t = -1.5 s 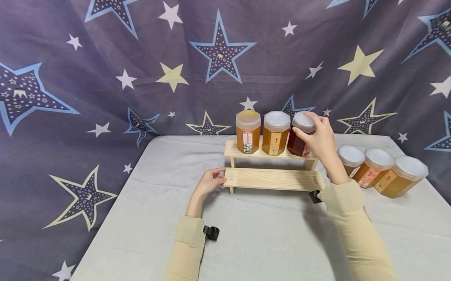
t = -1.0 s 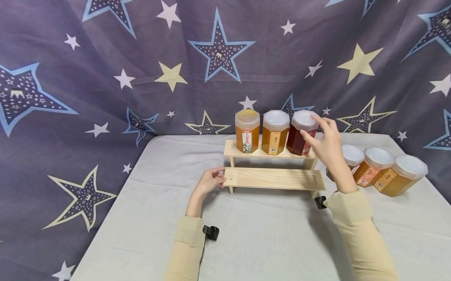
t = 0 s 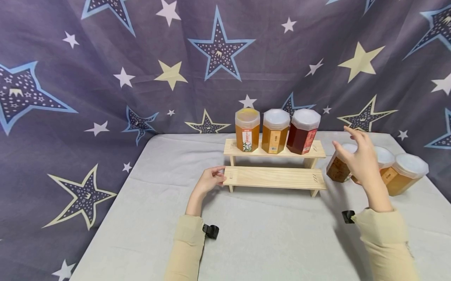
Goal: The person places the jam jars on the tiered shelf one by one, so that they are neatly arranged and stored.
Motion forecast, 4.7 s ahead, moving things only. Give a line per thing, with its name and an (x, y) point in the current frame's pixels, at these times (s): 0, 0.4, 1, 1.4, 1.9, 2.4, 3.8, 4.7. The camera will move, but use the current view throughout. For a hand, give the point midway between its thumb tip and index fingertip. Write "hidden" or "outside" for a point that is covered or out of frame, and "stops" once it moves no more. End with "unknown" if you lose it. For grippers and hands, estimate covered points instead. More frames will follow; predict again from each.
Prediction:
honey jar with yellow label: (403, 174) (403, 174) (403, 174) (397, 174) (397, 175) (397, 175) (398, 179) (382, 172)
right hand: (334, 134) (352, 141) (380, 152) (391, 156) (394, 161) (396, 163) (398, 168) (380, 164)

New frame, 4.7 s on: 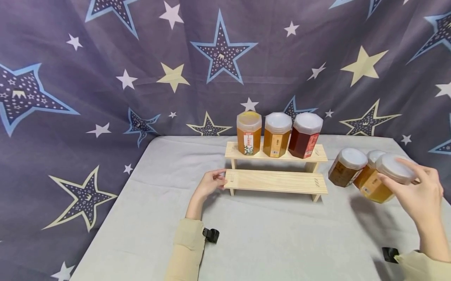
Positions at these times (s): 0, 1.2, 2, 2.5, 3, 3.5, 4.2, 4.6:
honey jar with yellow label: (386, 178) (310, 168) (276, 165) (260, 164) (250, 165) (246, 168) stops
right hand: (384, 169) (305, 161) (268, 159) (252, 158) (243, 159) (238, 162) (238, 161) (245, 162)

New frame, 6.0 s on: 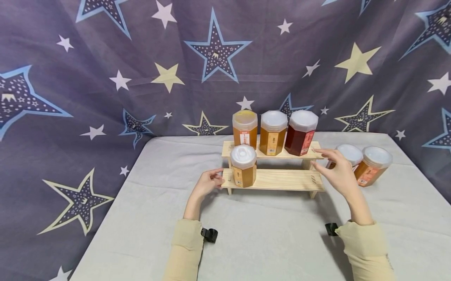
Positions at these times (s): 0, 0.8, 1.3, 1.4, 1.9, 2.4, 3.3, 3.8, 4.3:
amber jar with orange label: (372, 167) (372, 167) (372, 167) (372, 167) (370, 167) (371, 166) (370, 172) (371, 173) (346, 172)
right hand: (309, 156) (343, 154) (360, 153) (363, 153) (368, 153) (368, 152) (368, 159) (368, 161) (341, 160)

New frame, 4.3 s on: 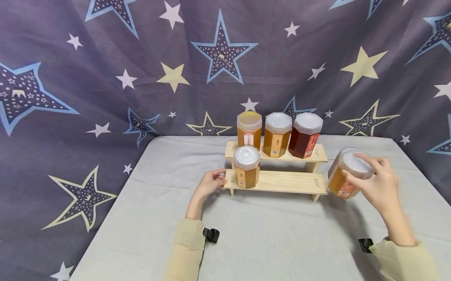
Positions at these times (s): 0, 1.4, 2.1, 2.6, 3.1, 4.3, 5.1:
amber jar with orange label: (350, 175) (294, 169) (283, 169) stops
right hand: (345, 163) (285, 162) (275, 161) (271, 161) (282, 162) (336, 156) (342, 155)

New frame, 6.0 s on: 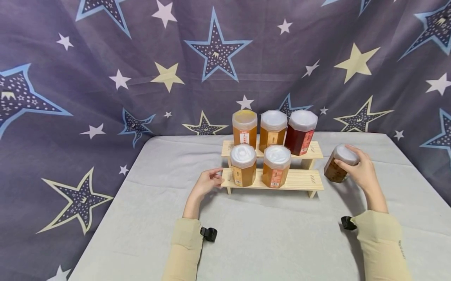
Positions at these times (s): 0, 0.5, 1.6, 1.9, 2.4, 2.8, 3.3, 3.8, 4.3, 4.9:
brown jam jar: (341, 163) (341, 163) (343, 163) (343, 163) (344, 162) (340, 162) (325, 164) (314, 165) (308, 166) (304, 166)
right hand: (337, 152) (337, 152) (339, 152) (341, 151) (342, 150) (337, 150) (322, 152) (310, 154) (303, 156) (298, 157)

